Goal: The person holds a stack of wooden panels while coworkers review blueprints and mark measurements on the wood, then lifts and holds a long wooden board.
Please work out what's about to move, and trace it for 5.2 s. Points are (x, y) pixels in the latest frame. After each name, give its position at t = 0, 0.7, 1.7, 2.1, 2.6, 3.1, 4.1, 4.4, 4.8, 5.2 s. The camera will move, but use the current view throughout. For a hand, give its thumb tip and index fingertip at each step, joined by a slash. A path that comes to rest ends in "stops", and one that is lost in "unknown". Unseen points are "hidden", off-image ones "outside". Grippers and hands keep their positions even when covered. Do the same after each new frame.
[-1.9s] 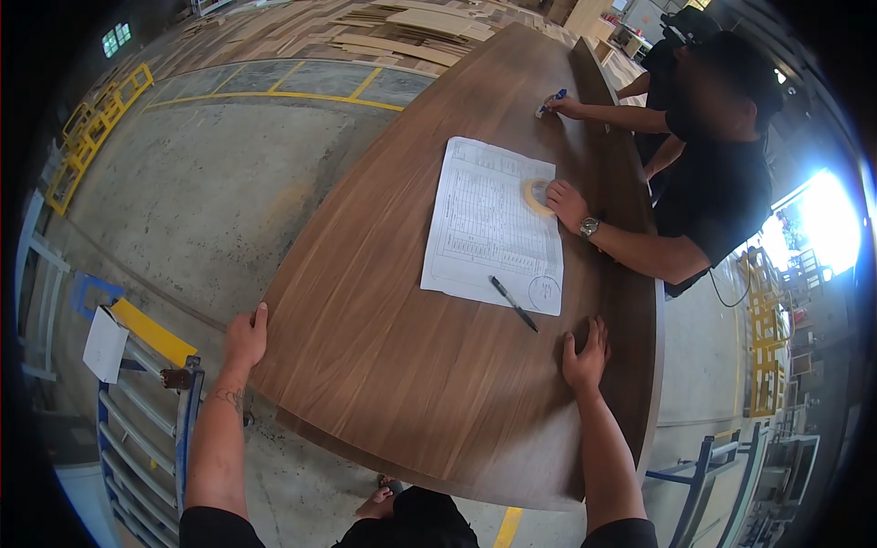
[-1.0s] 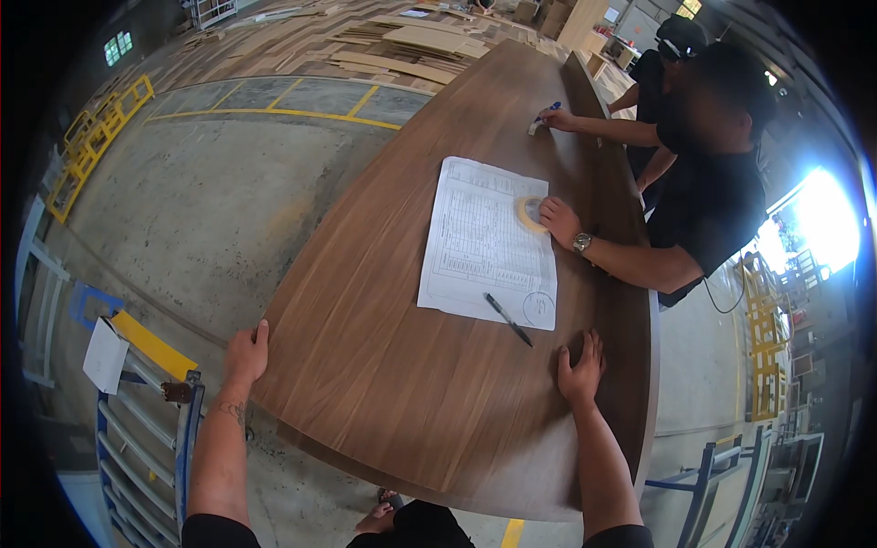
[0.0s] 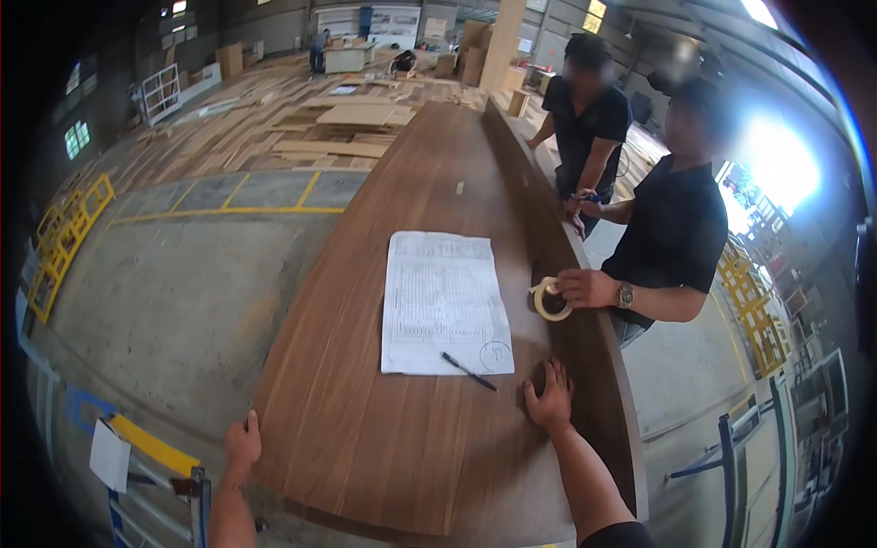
left hand: (253, 413)/(250, 428) (252, 412)/(248, 427) (252, 412)/(249, 427) (251, 411)/(248, 426) (251, 411)/(247, 429) (250, 411)/(248, 428) (286, 450)/(267, 425) (316, 493)/(278, 459) (338, 499)/(279, 452) (347, 516)/(285, 458)
right hand: (530, 386)/(548, 362) (530, 386)/(551, 363) (528, 385)/(547, 364) (527, 385)/(548, 362) (528, 385)/(547, 362) (529, 385)/(548, 362) (508, 509)/(532, 479) (501, 534)/(530, 504) unknown

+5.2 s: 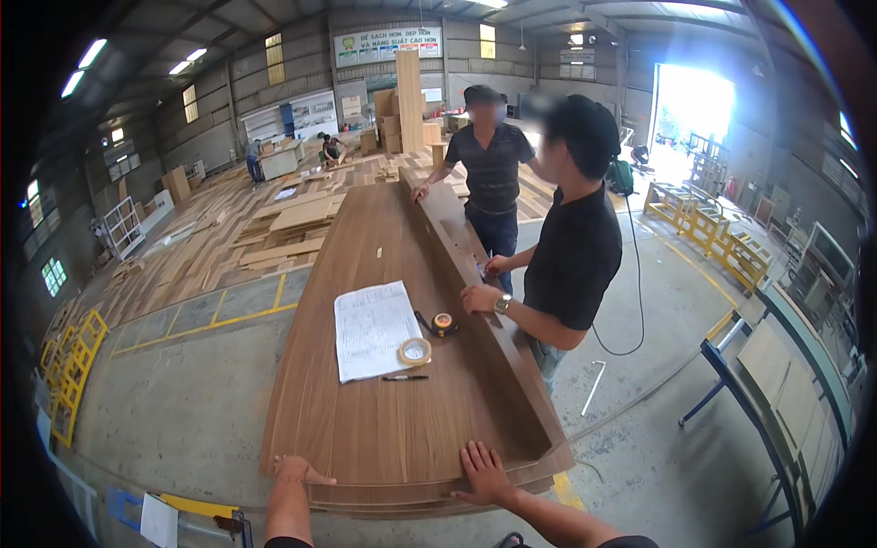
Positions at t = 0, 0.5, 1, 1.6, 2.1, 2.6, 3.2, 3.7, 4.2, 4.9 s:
long narrow wooden board: (459, 281) (459, 281) (465, 280) (465, 285) (464, 282) (463, 286) (466, 287) hidden hidden (483, 303)
right hand: (455, 493)/(466, 450) (509, 437)/(516, 408) (528, 426)/(549, 423) (528, 424)/(548, 424) (529, 424)/(548, 424) (528, 424)/(550, 430) (529, 417)/(548, 420) unknown

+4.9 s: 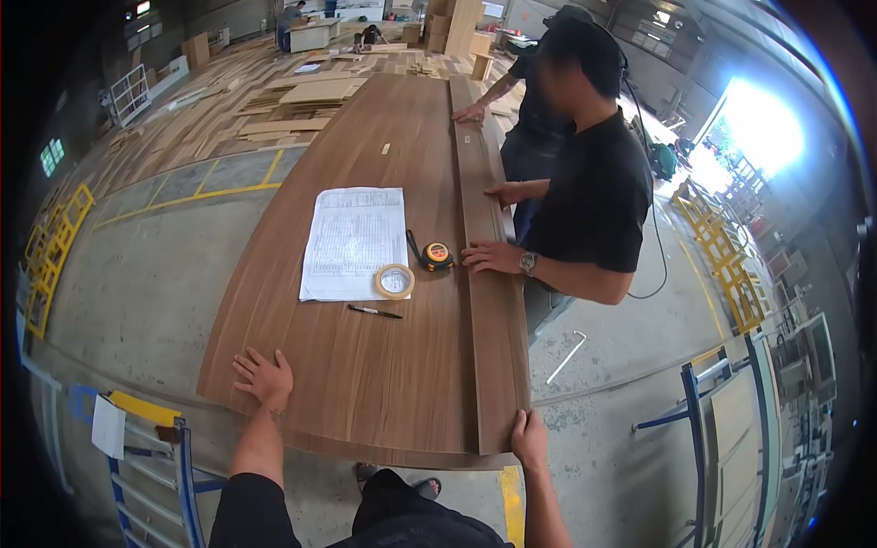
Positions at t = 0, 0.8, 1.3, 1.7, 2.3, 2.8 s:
long narrow wooden board: (485, 240) (482, 239) (477, 239) (473, 238) (469, 236) (465, 230)
right hand: (521, 412)/(523, 421) (513, 415)/(517, 423) (483, 421)/(512, 423) (462, 421)/(516, 408) (485, 421)/(519, 411) (489, 424)/(512, 413)

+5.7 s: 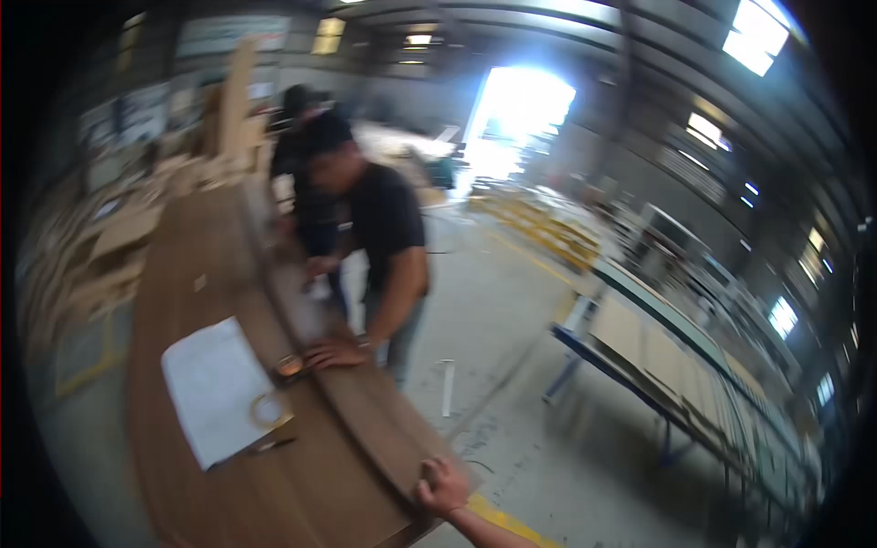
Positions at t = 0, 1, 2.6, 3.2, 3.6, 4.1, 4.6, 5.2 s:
long narrow wooden board: (312, 336) (303, 313) (303, 339) (304, 335) stops

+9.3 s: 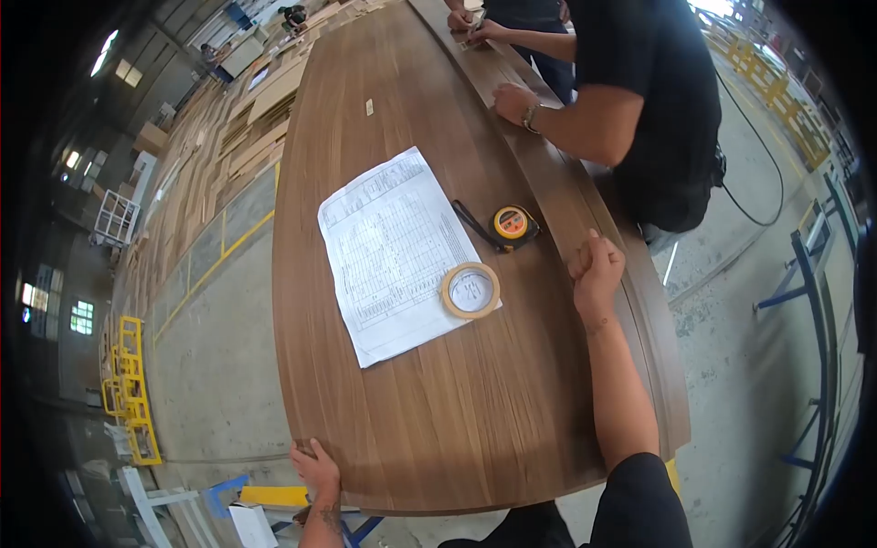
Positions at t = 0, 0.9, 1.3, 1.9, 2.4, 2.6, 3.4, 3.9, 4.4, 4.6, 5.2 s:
right hand: (588, 230)/(590, 263) (578, 230)/(585, 264) (568, 234)/(580, 267) (559, 236)/(573, 269) (569, 225)/(577, 259) (565, 225)/(574, 259) (559, 223)/(569, 254) (558, 223)/(567, 254) stops

